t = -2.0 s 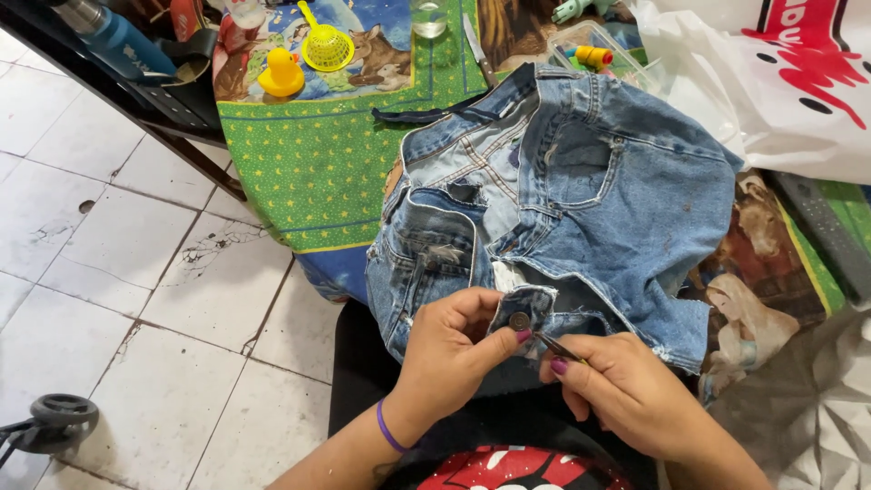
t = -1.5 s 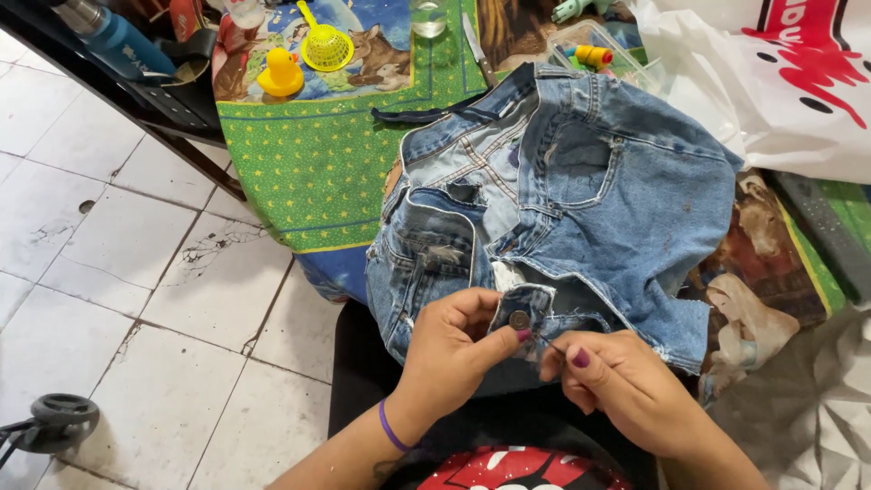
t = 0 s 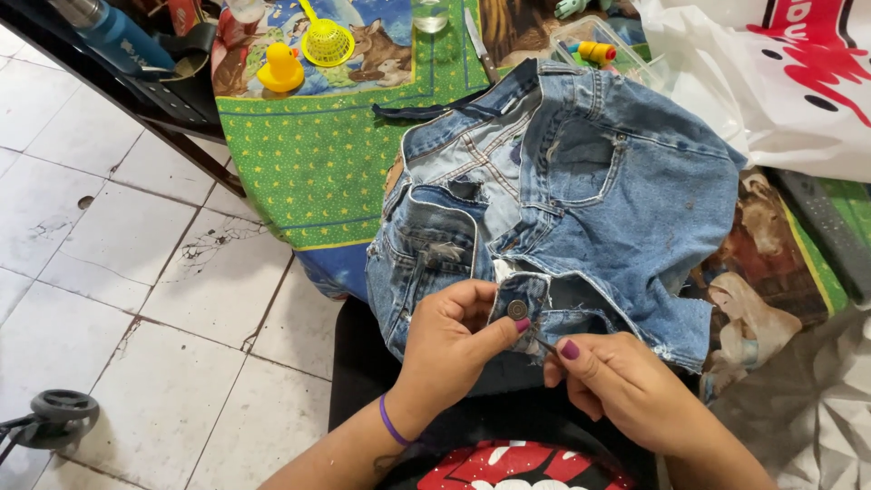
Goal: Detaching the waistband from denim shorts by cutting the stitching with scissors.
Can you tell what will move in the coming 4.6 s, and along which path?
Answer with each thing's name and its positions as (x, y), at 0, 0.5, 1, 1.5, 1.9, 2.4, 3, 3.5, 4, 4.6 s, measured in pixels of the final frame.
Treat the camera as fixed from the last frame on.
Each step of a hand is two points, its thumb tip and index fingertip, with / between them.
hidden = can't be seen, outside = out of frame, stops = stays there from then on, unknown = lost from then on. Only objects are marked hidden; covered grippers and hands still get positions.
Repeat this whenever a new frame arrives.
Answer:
left hand: (525, 321)/(516, 317) (526, 321)/(521, 311) (524, 320)/(515, 310) (525, 322)/(519, 308) (526, 324)/(521, 310) (526, 326)/(519, 312) (530, 329)/(521, 316) (519, 310)/(498, 300) (520, 311)/(501, 305) (523, 317)/(509, 304)
right hand: (563, 337)/(555, 396) (560, 337)/(552, 393) (561, 341)/(574, 410) (561, 341)/(557, 403) (559, 342)/(553, 398) (558, 343)/(552, 399) (579, 339)/(552, 386) (561, 341)/(556, 394) stops

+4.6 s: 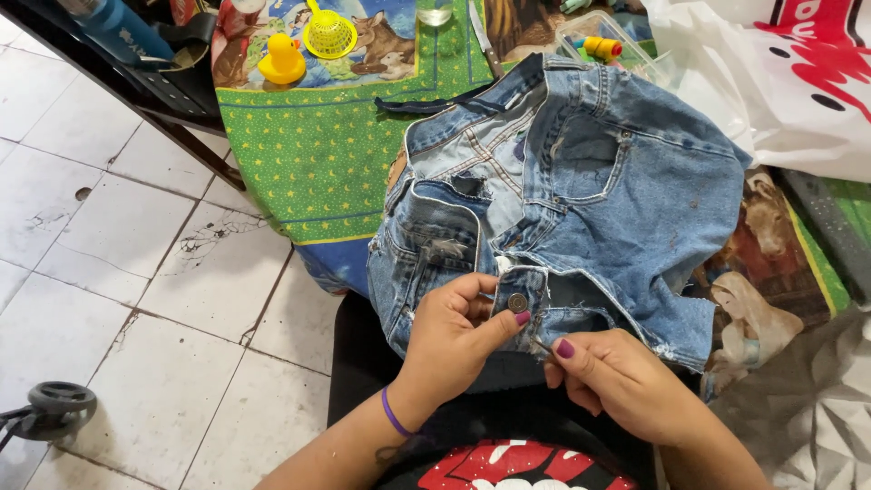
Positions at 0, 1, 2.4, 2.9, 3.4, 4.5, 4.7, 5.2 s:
left hand: (527, 315)/(512, 301) (524, 316)/(507, 303) (524, 320)/(513, 306) (526, 325)/(515, 311) (534, 335)/(522, 284) (529, 342)/(518, 291) (532, 341)/(517, 293) (526, 328)/(515, 288)
right hand: (558, 338)/(555, 394) (565, 339)/(571, 388) (559, 344)/(560, 396) (559, 351)/(554, 396) (572, 339)/(559, 381) (555, 348)/(568, 392) (552, 347)/(571, 392) (555, 349)/(575, 389)

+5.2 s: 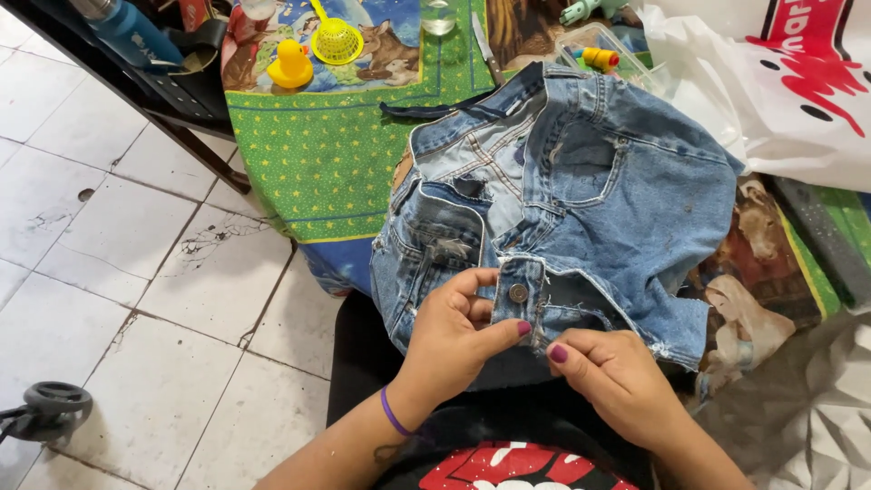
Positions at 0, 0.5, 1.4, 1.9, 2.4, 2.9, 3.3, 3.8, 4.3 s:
small thread snip scissors: (551, 347) (550, 351) (551, 353) (553, 358) (555, 355) (557, 357) (547, 367) (554, 355) (553, 352)
right hand: (554, 345)/(573, 385) (550, 352)/(570, 382) (545, 356)/(556, 379) (544, 365)/(569, 387) (545, 363)/(565, 380) (545, 365)/(565, 378) (544, 373)/(565, 402) (546, 364)/(570, 381) (544, 361)/(573, 379)

